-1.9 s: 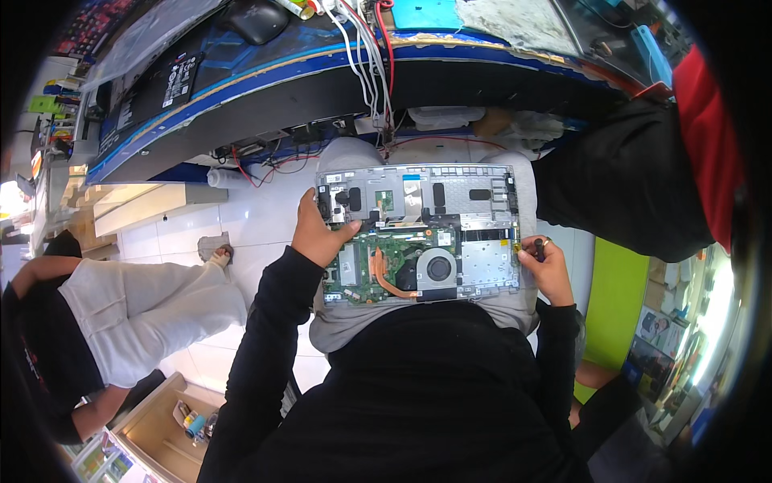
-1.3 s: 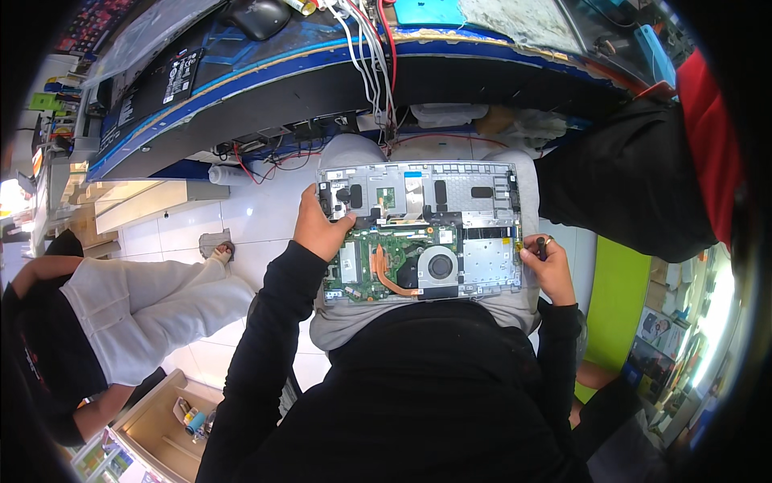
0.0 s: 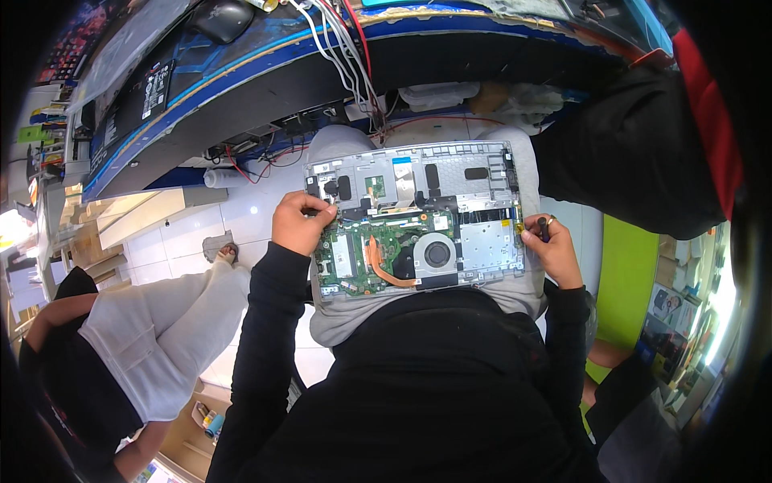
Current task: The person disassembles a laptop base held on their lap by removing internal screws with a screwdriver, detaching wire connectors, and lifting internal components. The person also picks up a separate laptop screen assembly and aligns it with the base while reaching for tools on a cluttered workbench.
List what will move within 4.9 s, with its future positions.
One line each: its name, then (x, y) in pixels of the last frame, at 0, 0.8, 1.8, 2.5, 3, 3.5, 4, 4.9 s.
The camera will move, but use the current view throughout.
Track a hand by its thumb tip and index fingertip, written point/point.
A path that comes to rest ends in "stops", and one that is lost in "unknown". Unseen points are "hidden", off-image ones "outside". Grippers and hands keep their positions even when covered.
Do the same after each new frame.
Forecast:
black precision screwdriver: (542, 227) (511, 228) (355, 237) (369, 201) (419, 207) (531, 192) (465, 223) (416, 213)
left hand: (331, 212)/(325, 209) (330, 217)/(333, 203) (341, 212)/(337, 204) (340, 209)/(316, 179) (340, 203)/(310, 172) (321, 190)/(317, 190) (320, 190)/(317, 197) (330, 191)/(317, 192)
right hand: (523, 235)/(524, 227) (513, 238)/(507, 224) (368, 232)/(353, 221) (375, 210)/(369, 201) (413, 220)/(415, 202) (522, 201)/(525, 187) (461, 235)/(462, 215) (419, 222)/(415, 207)

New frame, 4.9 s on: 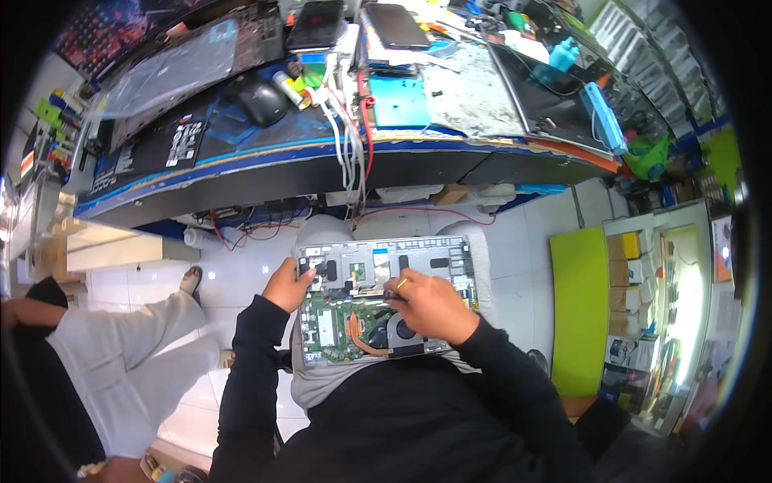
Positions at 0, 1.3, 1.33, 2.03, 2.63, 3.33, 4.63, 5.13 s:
black precision screwdriver: (393, 295) (485, 43) (498, 44) (339, 248) (328, 248) (328, 248) (330, 263) (438, 227)
M.2 SSD with white label: hidden (469, 47) (481, 54) (327, 279) (324, 279) (323, 281) (326, 289) (317, 289)
left hand: (314, 271)/(301, 270) (308, 289)/(299, 291) (312, 291)/(302, 292) (315, 299)/(306, 298) (316, 300)/(304, 300) (312, 299)/(305, 301) (325, 274)/(312, 276) (314, 278)/(305, 272)
right hand: (395, 302)/(392, 289) (466, 61)/(482, 59) (475, 59)/(489, 57) (334, 259)/(329, 252) (325, 260)/(321, 254) (322, 262)/(322, 253) (329, 269)/(328, 259) (437, 236)/(438, 219)

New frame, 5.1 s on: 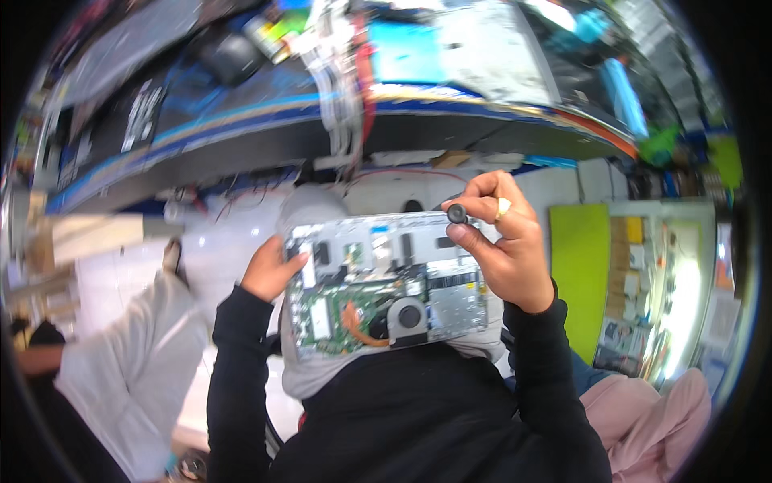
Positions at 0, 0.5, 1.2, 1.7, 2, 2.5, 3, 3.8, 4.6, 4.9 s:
black precision screwdriver: (457, 214) (565, 46) outside (523, 21) (398, 185) (345, 206) stops
left hand: (304, 256)/(294, 248) (296, 252)/(284, 254) (299, 252)/(286, 256) (304, 255)/(284, 253) (312, 252)/(292, 253) (312, 252)/(295, 249) (312, 253)/(296, 248) (310, 252)/(288, 230) (309, 254)/(299, 224) (311, 254)/(307, 237)
right hand: (455, 224)/(457, 204) (559, 38)/(582, 36) (474, 3)/outside (513, 17)/(533, 4) (400, 180)/(414, 149) (341, 204)/(353, 183) (341, 205)/(353, 185) (338, 209)/(350, 183) (341, 202)/(353, 186) (341, 203)/(354, 186)

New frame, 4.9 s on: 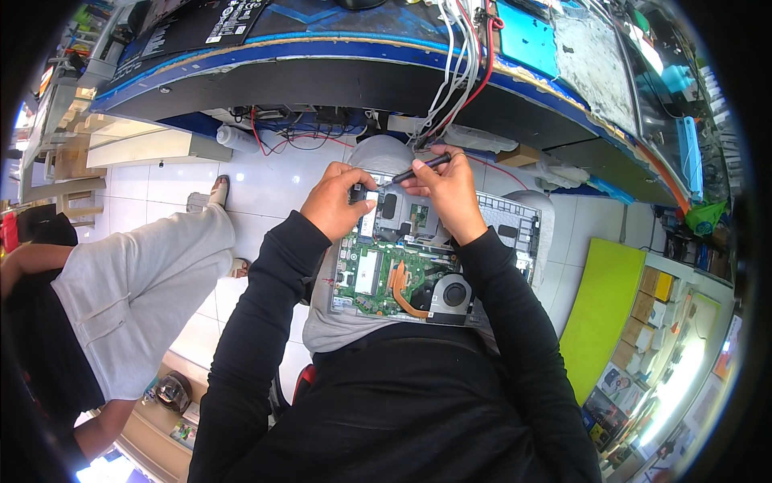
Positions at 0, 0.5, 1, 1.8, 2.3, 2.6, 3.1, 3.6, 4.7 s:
black precision screwdriver: (417, 169) (419, 168) (407, 171) (370, 167) (369, 159) (370, 154) (371, 161) (372, 160) outside
left hand: (370, 205)/(370, 187) (369, 205)/(368, 186) (369, 206)/(368, 185) (371, 204)/(369, 181) (370, 204)/(364, 170) (375, 204)/(353, 158) (375, 202)/(364, 166) (376, 201)/(364, 165) (369, 191)/(360, 158)
right hand: (416, 162)/(430, 150) (417, 161)/(432, 149) (400, 176)/(412, 147) (375, 185)/(358, 141) (376, 178)/(357, 133) (372, 172)/(362, 125) (370, 172)/(363, 130) (372, 171)/(363, 133) outside

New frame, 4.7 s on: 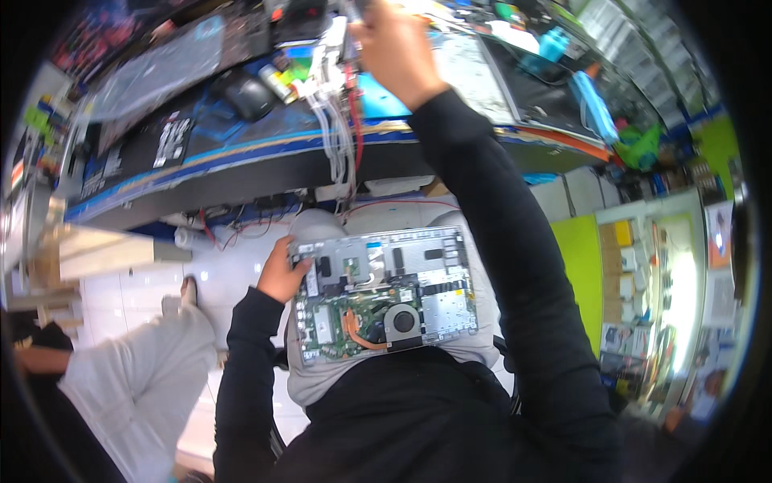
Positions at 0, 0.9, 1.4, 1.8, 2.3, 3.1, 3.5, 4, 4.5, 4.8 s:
open silver laptop base with motherboard: (385, 293) (364, 292) (359, 295) (362, 294) (363, 294) (367, 286) (305, 284) (207, 260) (304, 229) (347, 228)
M.2 SSD with white label: (311, 279) (311, 279) (311, 279) (311, 279) (311, 279) (299, 288) (229, 319) (125, 372) (200, 326) (261, 296)
Acer laptop screen assembly: (538, 85) (538, 85) (538, 85) (531, 96) (525, 89) (553, 114) (553, 179) (469, 297) (412, 323) (414, 318)
left hand: (306, 262)/(291, 237) (281, 255)/(269, 238) (272, 245)/(271, 248) (275, 250)/(273, 255) (279, 251)/(275, 258) (287, 261)/(290, 251) (207, 284)/(211, 268) (97, 336)/(108, 310) (160, 274)/(179, 247) (225, 246)/(236, 226)
right hand: (350, 32)/(369, 24) (563, 139)/(549, 141) (556, 120)/(547, 123) (557, 125)/(546, 128) (550, 113)/(542, 118) (582, 139)/(579, 139) (592, 212)/(591, 211) (501, 321)/(501, 312) (420, 348)/(420, 340) (412, 343)/(404, 337)

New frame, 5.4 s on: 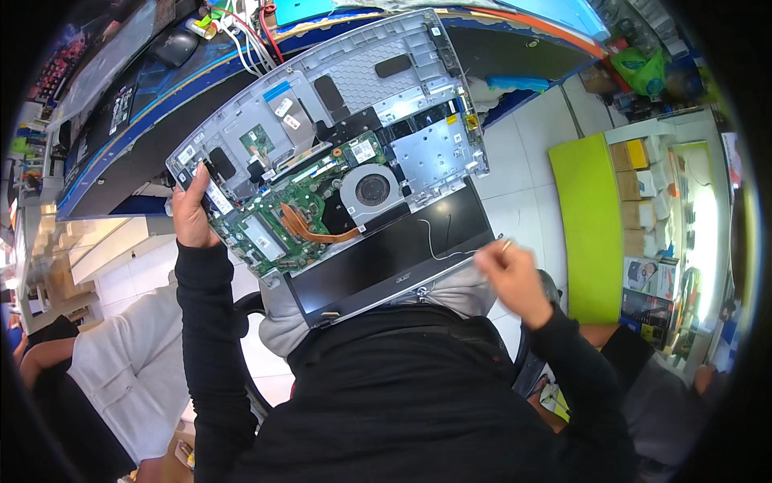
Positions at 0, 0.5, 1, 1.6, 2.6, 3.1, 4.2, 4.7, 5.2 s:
open silver laptop base with motherboard: (335, 147) (333, 147) (342, 162) (339, 187) (334, 153) (352, 197) (368, 247) (362, 252) (361, 229)
M.2 SSD with white label: (216, 194) (213, 191) (229, 187) (236, 205) (208, 181) (237, 219) (255, 270) (264, 268) (268, 231)
Acer laptop screen assembly: (392, 256) (390, 256) (373, 269) (373, 269) (373, 269) (373, 269) (373, 269) (373, 269) hidden
left hand: (202, 169)/(207, 150) (193, 165)/(205, 147) (215, 159)/(220, 141) (225, 182)/(225, 158) (190, 156)/(190, 131) (223, 195)/(222, 168) (242, 257)/(237, 222) (248, 257)/(254, 235) (254, 226)/(269, 217)
right hand: (477, 262)/(479, 262) (475, 223)/(472, 231) (501, 195)/(504, 171) (498, 154)/(482, 149) (484, 126)/(466, 123) (489, 173)/(474, 169) (503, 214)/(490, 205) (510, 222)/(497, 205) (497, 203)/(480, 201)

